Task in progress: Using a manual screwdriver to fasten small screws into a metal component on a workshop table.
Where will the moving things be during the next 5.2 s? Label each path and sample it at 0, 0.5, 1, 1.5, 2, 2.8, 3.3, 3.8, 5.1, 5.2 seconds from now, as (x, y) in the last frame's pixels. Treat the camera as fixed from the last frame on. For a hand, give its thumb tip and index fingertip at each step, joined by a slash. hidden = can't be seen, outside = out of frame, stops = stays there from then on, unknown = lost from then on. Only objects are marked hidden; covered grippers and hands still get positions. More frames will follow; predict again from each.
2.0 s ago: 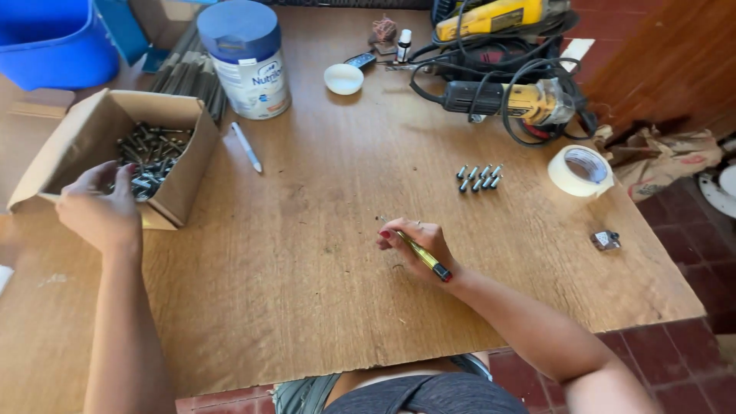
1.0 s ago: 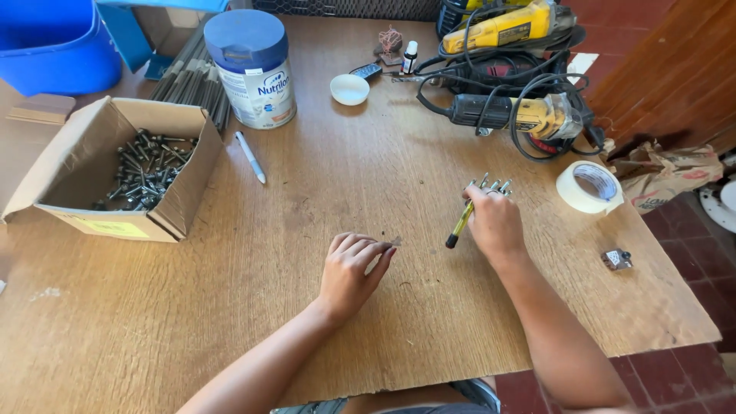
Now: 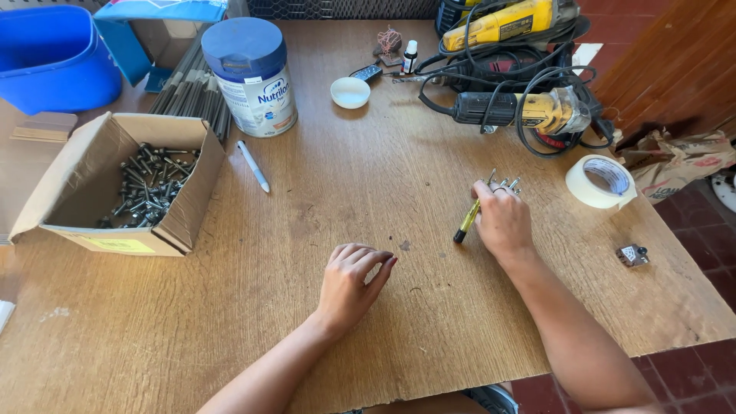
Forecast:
yellow screwdriver with black cap: (470, 216) (464, 218) (406, 302) (460, 282) (448, 281) (453, 286) (454, 286) (454, 288) (448, 297) (445, 295)
left hand: (391, 260)/(390, 259) (392, 262)/(391, 262) (392, 254)/(401, 251) (380, 246)/(386, 242) (386, 253)/(393, 250) (393, 260)/(401, 265) (391, 262)/(400, 262) (395, 263)/(402, 260) (397, 267)/(399, 261) (396, 266)/(396, 260)
right hand: (482, 208)/(477, 200) (472, 212)/(464, 201) (399, 288)/(396, 291) (426, 258)/(414, 243) (411, 257)/(414, 247) (402, 271)/(410, 270) (403, 271)/(411, 271) (405, 271)/(412, 271) (400, 271)/(408, 274) (395, 271)/(405, 273)

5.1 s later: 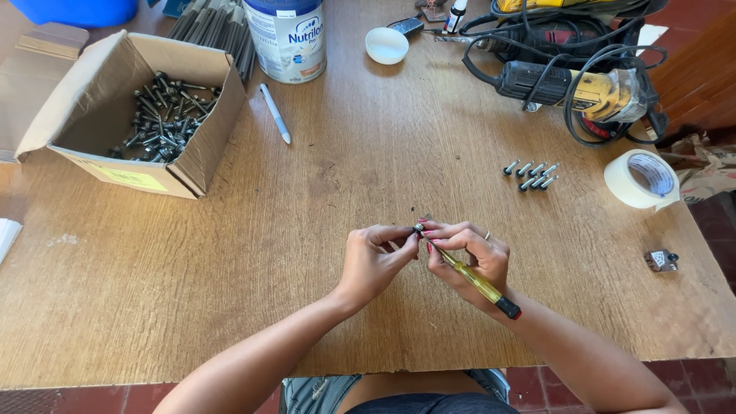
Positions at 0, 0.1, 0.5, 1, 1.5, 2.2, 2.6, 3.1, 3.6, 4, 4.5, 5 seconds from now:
yellow screwdriver with black cap: (473, 277) (469, 275) (469, 277) (480, 275) (476, 273) (493, 246) (482, 263) (476, 265) (472, 271) (468, 273) (482, 271) (485, 274)
right hand: (423, 244)/(432, 248) (419, 244)/(429, 246) (421, 242)/(430, 247) (430, 242)/(436, 243) (425, 243)/(432, 245) (440, 227)/(447, 220) (426, 245)/(435, 243) (423, 244)/(432, 245) (420, 242)/(427, 247) (415, 243)/(423, 247) (429, 240)/(437, 241) (432, 244)/(442, 246)

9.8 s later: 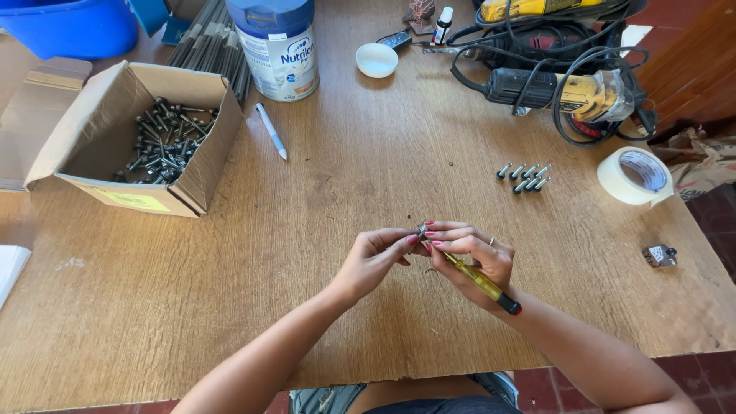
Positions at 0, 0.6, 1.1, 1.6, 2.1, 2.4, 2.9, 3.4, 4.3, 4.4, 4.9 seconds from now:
metal screw with black washer: (421, 232) (418, 233) (408, 222) (416, 229) (416, 234) stops
left hand: (417, 240)/(426, 234) (416, 241)/(418, 232) (409, 230)/(413, 223) (413, 237)/(422, 234) (422, 243)/(427, 242) (418, 239)/(430, 241) (427, 247)/(428, 242) (418, 242)/(425, 243) (422, 244)/(431, 249) (421, 243)/(432, 252) (426, 253)/(426, 251)

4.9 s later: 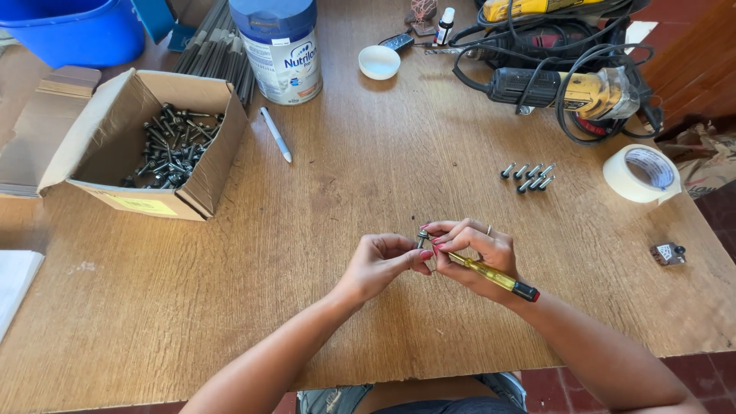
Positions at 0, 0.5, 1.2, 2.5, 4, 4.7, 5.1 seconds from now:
yellow screwdriver with black cap: (485, 271) (484, 269) (484, 269) (482, 271) (462, 270) (506, 201) (507, 179)
metal screw with black washer: (422, 239) (423, 239) (423, 239) (422, 239) (166, 125) hidden hidden
left hand: (431, 255)/(430, 252) (427, 249)/(434, 253) (428, 247)/(434, 252) (433, 255)/(429, 250) (178, 135)/(171, 139) (352, 192)/(345, 191) (351, 194)/(345, 194)
right hand: (433, 249)/(440, 253) (434, 248)/(442, 252) (432, 247)/(439, 251) (432, 248)/(439, 253) (418, 252)/(424, 254) (484, 173)/(484, 166) (503, 166)/(508, 156)

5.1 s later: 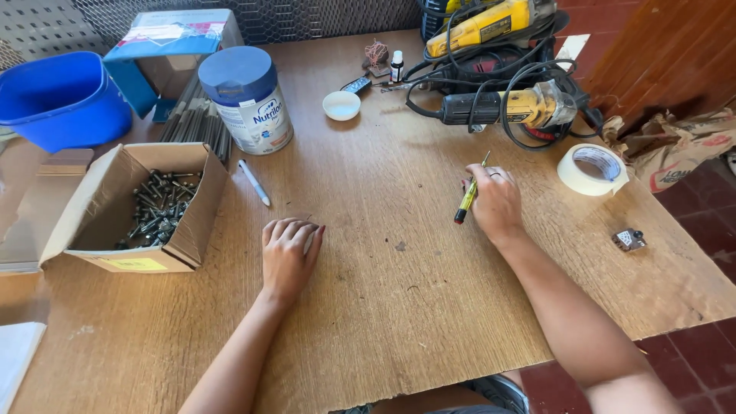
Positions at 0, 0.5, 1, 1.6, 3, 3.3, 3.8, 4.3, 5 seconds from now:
yellow screwdriver with black cap: (469, 193) (422, 252) (401, 306) (441, 280) (445, 287) (443, 288) (441, 290) (445, 286) (448, 283)
metal screw with black washer: hidden (405, 218) (384, 253) (378, 250) (385, 260) stops
left hand: (322, 228)/(317, 229) (368, 244)/(376, 243) (389, 260)/(390, 256) (381, 255)/(385, 253) (390, 265)/(395, 260) stops
right hand: (463, 182)/(466, 172) (414, 231)/(410, 226) (386, 295)/(380, 294) (401, 261)/(403, 250) (394, 270)/(401, 271) (394, 270)/(401, 272) (392, 269)/(399, 273) (393, 267)/(400, 268) (398, 268)/(404, 269)

